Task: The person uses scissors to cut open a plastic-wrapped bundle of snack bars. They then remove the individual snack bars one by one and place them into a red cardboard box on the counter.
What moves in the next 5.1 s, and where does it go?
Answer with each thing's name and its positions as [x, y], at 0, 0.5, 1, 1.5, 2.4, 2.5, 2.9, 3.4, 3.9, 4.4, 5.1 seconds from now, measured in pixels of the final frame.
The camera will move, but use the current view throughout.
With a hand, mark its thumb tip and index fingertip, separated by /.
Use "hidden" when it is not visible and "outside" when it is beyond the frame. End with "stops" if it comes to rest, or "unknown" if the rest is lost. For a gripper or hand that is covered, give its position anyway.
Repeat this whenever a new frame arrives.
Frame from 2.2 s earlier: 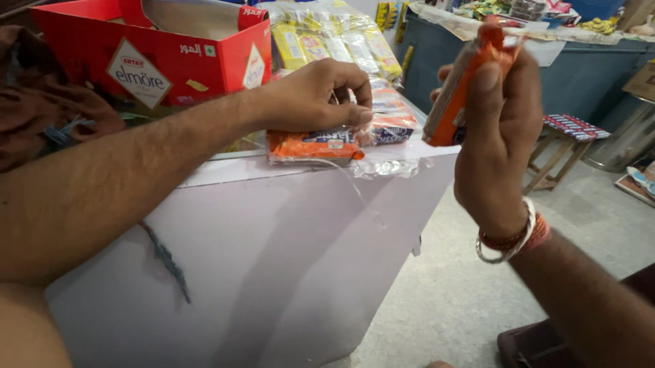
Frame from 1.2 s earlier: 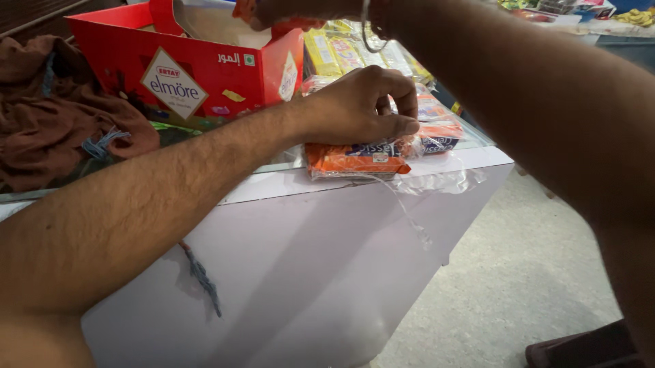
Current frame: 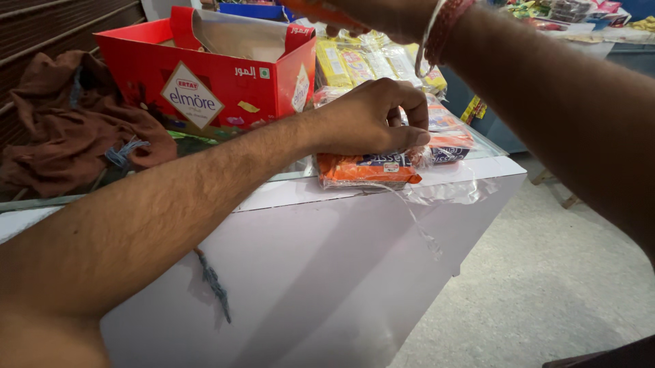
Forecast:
orange snack bar packet: [322, 12] [291, 25] [296, 18] [242, 37] hidden hidden hidden [272, 59] stops
clear plastic-wrapped snack bundle: [432, 133] [433, 133] [433, 132] [425, 150] [427, 150] [425, 149] [431, 137] [436, 133] stops
left hand: [423, 144]/[412, 135] [425, 143]/[412, 135] [425, 145]/[412, 137] [425, 141]/[418, 132] [422, 138]/[420, 127] [424, 138]/[416, 129] [424, 143]/[413, 137] [426, 145]/[418, 135] [429, 149]/[419, 137] [434, 134]/[416, 128] [431, 123]/[416, 122]
right hand: outside/[303, 14] [273, 10]/[291, 6] [293, 29]/outside [239, 47]/[228, 23] [255, 69]/[244, 47] [252, 65]/[244, 41] [262, 45]/[267, 40] [421, 69]/[430, 52] [446, 188]/[445, 175] [433, 184]/[442, 159] [404, 199]/[420, 156]

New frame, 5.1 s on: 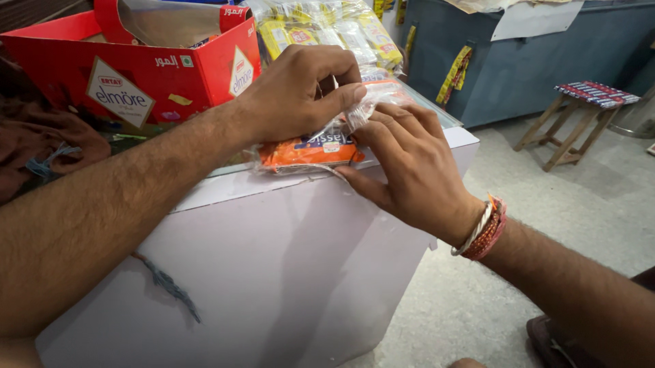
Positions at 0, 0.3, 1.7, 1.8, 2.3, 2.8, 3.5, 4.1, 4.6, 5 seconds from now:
orange snack bar packet: [309, 151] [311, 152] [346, 155] [346, 154] [370, 158] [376, 159] [410, 167] [492, 43] [467, 17] [442, 20]
orange snack bar packet: hidden hidden hidden hidden hidden hidden hidden [424, 108] [395, 72] [378, 80]
clear plastic-wrapped snack bundle: [368, 104] [371, 102] [377, 102] [374, 102] [374, 106] [375, 102] [377, 104] [368, 110] [364, 119] [364, 119]
left hand: [361, 92]/[348, 93] [361, 94]/[348, 93] [365, 103]/[350, 100] [365, 103]/[351, 101] [360, 111]/[349, 104] [358, 110]/[349, 103] [359, 110]/[351, 105] [359, 99]/[363, 73] [377, 105]/outside [373, 111]/[367, 61]
right hand: [340, 172]/[350, 127] [344, 176]/[349, 129] [366, 185]/[376, 138] [361, 185]/[380, 146] [390, 192]/[395, 142] [383, 190]/[403, 150] [402, 200]/[403, 158] [548, 58]/[447, 57] [518, 13]/[422, 42] [484, 16]/[402, 42]

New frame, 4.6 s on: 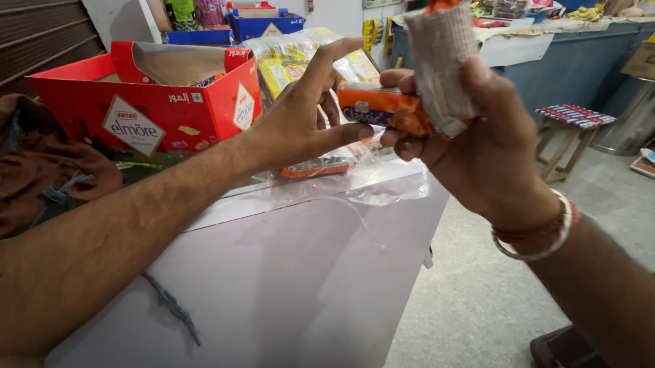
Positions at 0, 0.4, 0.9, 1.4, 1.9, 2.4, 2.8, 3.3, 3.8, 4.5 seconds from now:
orange snack bar packet: [442, 63] [421, 65] [366, 35] [254, 39] [191, 41] [174, 30] [204, 30] [206, 42] [188, 26] outside
orange snack bar packet: [384, 108] [369, 114] [345, 90] [350, 90] [342, 101] [333, 106] [329, 109] [331, 111] [355, 104] [337, 105]
left hand: [370, 137]/[357, 45] [366, 141]/[359, 97] [352, 113]/[330, 87] [348, 117]/[333, 81] [346, 121]/[334, 74] [344, 124]/[334, 95] [343, 124]/[342, 101] [342, 126]/[337, 105] [348, 127]/[330, 100] [344, 123]/[331, 83]
right hand: [480, 64]/[405, 84] [454, 65]/[388, 84] [370, 54]/[358, 67] outside [197, 54]/[209, 34] [169, 45]/[192, 18] [190, 35]/[219, 37] [202, 42]/[223, 46] unknown

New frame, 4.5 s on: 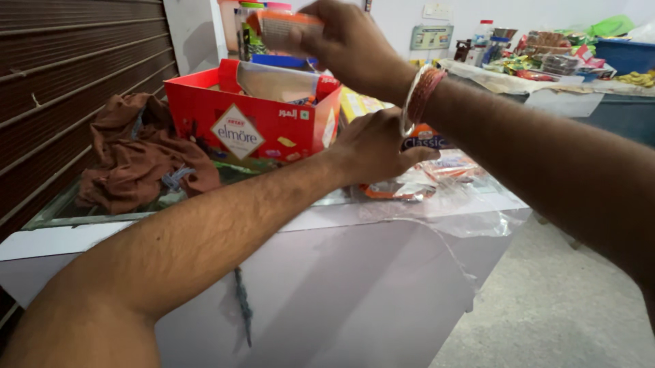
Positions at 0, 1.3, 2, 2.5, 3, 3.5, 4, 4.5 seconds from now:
orange snack bar packet: [290, 33] [323, 57] [336, 68] [327, 74] [258, 91] hidden hidden hidden
orange snack bar packet: [425, 139] [421, 136] [422, 139] [419, 140] [405, 143] stops
left hand: [432, 156]/[419, 119] [437, 151]/[424, 130] [436, 155]/[418, 133] [434, 154]/[414, 132] [431, 155]/[415, 123] [432, 156]/[425, 126] [426, 155]/[422, 134] [431, 152]/[418, 122]
right hand: [296, 31]/[299, 21] [330, 57]/[331, 43] [330, 69]/[333, 77] [326, 64]/[328, 66] [276, 87]/[280, 78] [275, 117]/[265, 106] [276, 110]/[280, 105] [281, 86]/[296, 80]

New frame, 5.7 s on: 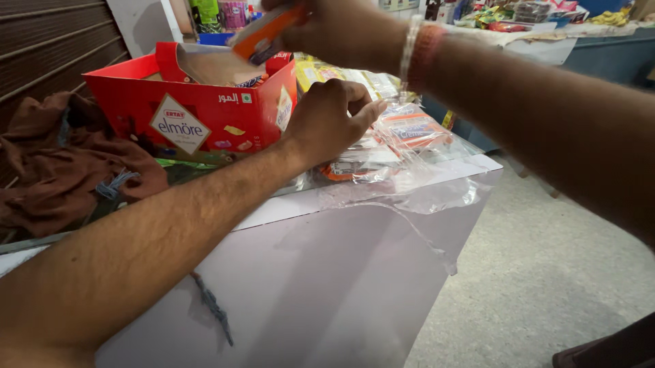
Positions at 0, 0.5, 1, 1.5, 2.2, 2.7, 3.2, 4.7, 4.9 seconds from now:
orange snack bar packet: [268, 36] [244, 80] stops
clear plastic-wrapped snack bundle: [394, 141] [394, 141] [394, 141] [394, 141] [394, 141] [388, 147] [383, 144] [379, 142] [394, 138]
left hand: [379, 109]/[359, 119] [372, 111]/[362, 101] [383, 115]/[367, 124] [380, 118]/[364, 129] [373, 117]/[359, 125] [377, 114]/[363, 116] [370, 117]/[355, 118] [361, 129]/[338, 132] [394, 156]/[377, 135]
right hand: [284, 42]/[275, 18] [304, 84]/[293, 51] outside outside [479, 265]/[469, 263] [414, 142]/[418, 138] [415, 155]/[416, 143] [406, 143]/[413, 138] [411, 139]/[417, 135]

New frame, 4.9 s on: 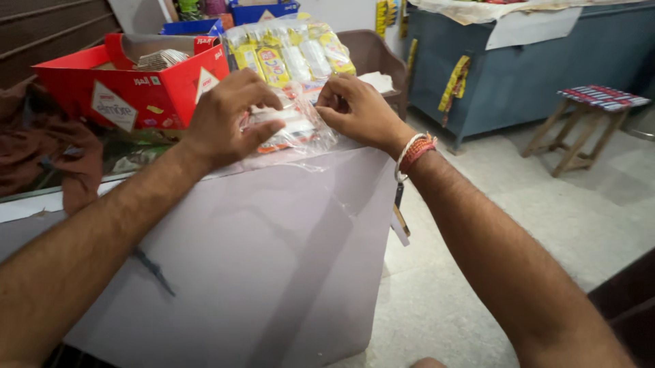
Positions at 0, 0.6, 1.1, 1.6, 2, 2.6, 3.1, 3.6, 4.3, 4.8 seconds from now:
orange snack bar packet: [287, 133] [287, 133] [287, 133] [287, 133] [287, 133] [293, 135] [305, 137] [311, 139] [340, 136] [344, 134]
clear plastic-wrapped snack bundle: [302, 110] [305, 111] [306, 105] [311, 104] [295, 105] [307, 109] [313, 110] [314, 109] [317, 113] [324, 113]
left hand: [286, 125]/[274, 107] [280, 109]/[268, 99] [279, 85]/[271, 76] [272, 74]/[264, 64] [276, 76]/[268, 64] [282, 87]/[274, 78] [282, 87]/[277, 81] [285, 88]/[279, 84] [291, 78]/[284, 87] [300, 94]/[285, 97]
right hand: [319, 112]/[328, 108] [316, 96]/[335, 107] [317, 96]/[325, 82] [335, 95]/[347, 93] [294, 126]/[297, 106] [302, 154]/[322, 128] [316, 150]/[328, 121] [321, 158]/[326, 119] [338, 156]/[354, 125] [349, 152]/[370, 128]

